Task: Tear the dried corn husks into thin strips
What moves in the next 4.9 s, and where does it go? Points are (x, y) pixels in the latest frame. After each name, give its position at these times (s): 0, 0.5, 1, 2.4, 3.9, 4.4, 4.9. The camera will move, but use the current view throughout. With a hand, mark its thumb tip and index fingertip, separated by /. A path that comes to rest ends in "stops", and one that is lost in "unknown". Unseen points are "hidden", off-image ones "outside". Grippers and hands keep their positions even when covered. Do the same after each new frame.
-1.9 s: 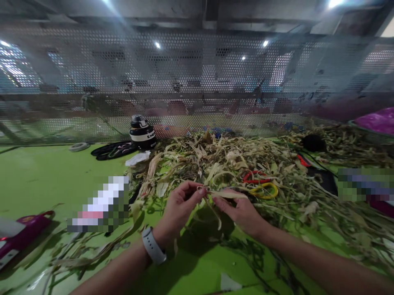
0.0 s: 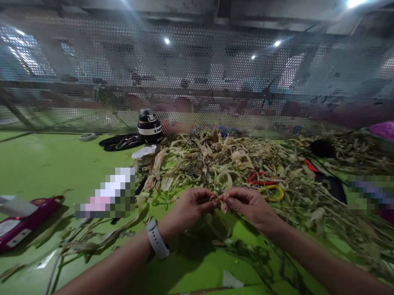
pale dried corn husk strip: (219, 200) (218, 204) (217, 208) (218, 205) (219, 206) (224, 209) (225, 206)
left hand: (223, 204)/(221, 205) (219, 209)/(222, 208) (214, 213)/(218, 198) (218, 209)/(215, 193) (208, 223)/(221, 199) (228, 230)/(227, 227) (233, 220)/(232, 231)
right hand: (225, 199)/(220, 203) (219, 206)/(224, 222) (217, 213)/(224, 221) (220, 203)/(222, 210) (222, 216)/(221, 218) (227, 196)/(225, 197) (228, 188)/(226, 189)

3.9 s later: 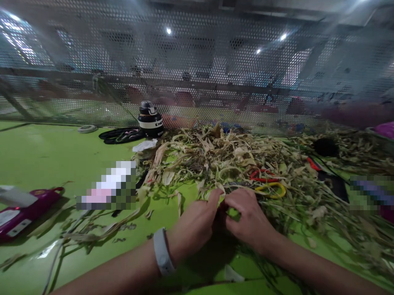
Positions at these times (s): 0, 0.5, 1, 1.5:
left hand: (209, 219)/(223, 195) (230, 226)/(228, 223) (236, 217)/(234, 227) (228, 200)/(224, 214)
right hand: (224, 212)/(223, 214) (229, 192)/(227, 193) (231, 184)/(228, 185) (231, 183)/(239, 199)

